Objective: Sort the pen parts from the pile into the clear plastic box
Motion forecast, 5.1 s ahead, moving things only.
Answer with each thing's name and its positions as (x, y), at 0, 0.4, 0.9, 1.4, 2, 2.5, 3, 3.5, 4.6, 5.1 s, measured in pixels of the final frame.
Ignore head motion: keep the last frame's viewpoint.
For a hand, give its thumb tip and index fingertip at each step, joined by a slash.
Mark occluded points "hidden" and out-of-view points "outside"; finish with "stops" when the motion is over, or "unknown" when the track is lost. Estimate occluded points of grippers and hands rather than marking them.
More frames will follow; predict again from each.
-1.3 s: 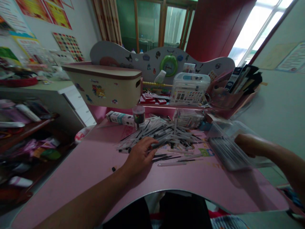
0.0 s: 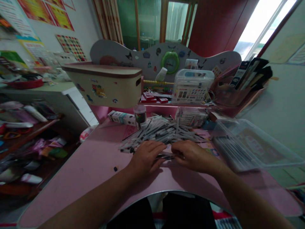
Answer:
translucent grey pen barrel: hidden hidden hidden hidden hidden (164, 150) (154, 138) (156, 145) (167, 147) (167, 146)
thin black ink refill: (189, 161) (189, 161) (192, 159) (188, 141) (189, 141) (174, 149) hidden hidden hidden hidden
left hand: (163, 158)/(167, 148) (160, 153)/(165, 153) (160, 152)/(165, 152) (158, 148)/(162, 149) (158, 148)/(161, 150) (160, 152)/(163, 152) (156, 150)/(151, 128) (158, 155)/(161, 135) (163, 156)/(168, 151) (163, 156)/(166, 155)
right hand: (178, 156)/(176, 158) (201, 159)/(196, 162) (202, 159)/(200, 161) (194, 143)/(195, 141) (196, 143)/(197, 141) (191, 146)/(180, 147) (176, 146)/(175, 149) (172, 149)/(172, 152) (176, 144)/(173, 144) (175, 145)/(172, 144)

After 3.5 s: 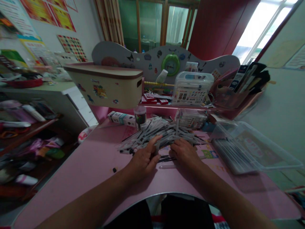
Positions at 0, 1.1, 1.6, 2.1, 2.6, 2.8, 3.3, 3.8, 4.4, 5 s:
translucent grey pen barrel: (156, 146) (166, 148) (167, 148) (166, 147) (167, 151) (167, 151) (167, 151) (167, 151) (167, 151) (162, 148)
left hand: (157, 156)/(161, 136) (162, 157)/(167, 153) (163, 157)/(166, 156) (162, 156)/(164, 154) (162, 157)/(164, 157) stops
right hand: (172, 151)/(172, 154) (175, 145)/(172, 145) (175, 146)/(172, 146) (174, 148)/(172, 148) (175, 148)/(174, 151) (174, 150)/(174, 152) (173, 149)/(174, 156) (173, 149)/(173, 155) (174, 151)/(173, 153) (173, 146)/(172, 148)

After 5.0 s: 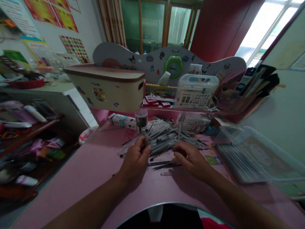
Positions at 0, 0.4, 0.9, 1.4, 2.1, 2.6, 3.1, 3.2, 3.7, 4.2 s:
translucent grey pen barrel: (163, 154) (160, 151) (157, 149) (139, 136) (140, 137) (140, 138) (142, 139) (142, 139) (144, 141) (145, 142)
right hand: (175, 153)/(174, 154) (165, 139)/(171, 148) (162, 136)/(166, 144) (156, 147)/(154, 145) (155, 145)/(154, 147) (162, 142)/(158, 136) (159, 146)/(160, 147) (159, 147)/(159, 148) (159, 147)/(158, 151) (158, 150)/(159, 154)

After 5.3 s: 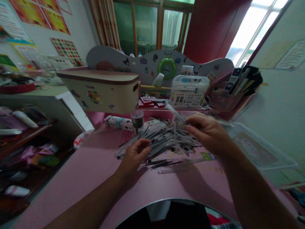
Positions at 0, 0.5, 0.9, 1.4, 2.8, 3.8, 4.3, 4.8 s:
translucent grey pen barrel: (176, 113) (240, 135) hidden hidden hidden hidden hidden hidden
left hand: (151, 146)/(150, 143) (154, 147)/(152, 145) (148, 142)/(146, 141) (145, 140)/(144, 139) (146, 142)/(145, 141) (152, 151)/(157, 150) unknown
right hand: (185, 126)/(183, 128) (245, 143)/(253, 149) (246, 155)/(249, 161) (204, 140)/(202, 136) (164, 150)/(162, 146) (163, 149)/(157, 142) (166, 155)/(166, 157) (174, 156)/(176, 154)

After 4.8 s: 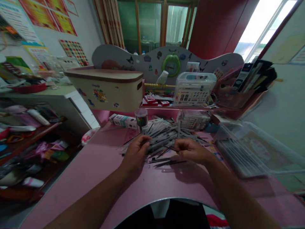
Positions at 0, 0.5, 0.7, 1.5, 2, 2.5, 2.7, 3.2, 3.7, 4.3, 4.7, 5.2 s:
translucent grey pen barrel: hidden hidden hidden (157, 147) (147, 138) (146, 141) (147, 142) (160, 143) (160, 143) (161, 145) stops
thin black ink refill: (170, 148) (178, 140) (178, 140) (165, 144) hidden hidden hidden hidden hidden hidden hidden hidden
left hand: (151, 144)/(152, 141) (151, 143)/(151, 139) (150, 143)/(151, 140) (154, 151)/(160, 147) (152, 146)/(145, 125) (151, 143)/(147, 128) (151, 145)/(149, 130) (156, 149)/(161, 149) (156, 150)/(162, 148) (157, 152)/(159, 155) stops
right hand: (179, 156)/(181, 153) (189, 146)/(189, 144) (189, 147)/(188, 146) (178, 136)/(171, 141) (161, 157)/(157, 159) (155, 158)/(154, 160) (155, 157)/(155, 160) (167, 142)/(167, 140) (166, 143)/(166, 141) (166, 145)/(165, 147) stops

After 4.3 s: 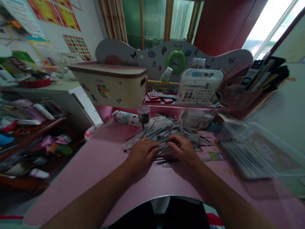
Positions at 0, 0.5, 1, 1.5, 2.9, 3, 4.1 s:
translucent grey pen barrel: (163, 143) (164, 145) (164, 145) (164, 145) (163, 146) (154, 138) (138, 128)
left hand: (158, 149)/(161, 152) (160, 150)/(161, 154) (160, 150)/(161, 153) (160, 150)/(159, 155) (159, 150)/(161, 153) (153, 141)/(157, 140) (144, 130)/(142, 131)
right hand: (168, 143)/(167, 145) (170, 144)/(168, 144) (170, 144)/(168, 145) (169, 144)/(169, 147) (168, 143)/(170, 150) (169, 142)/(167, 145) (151, 163)/(148, 163)

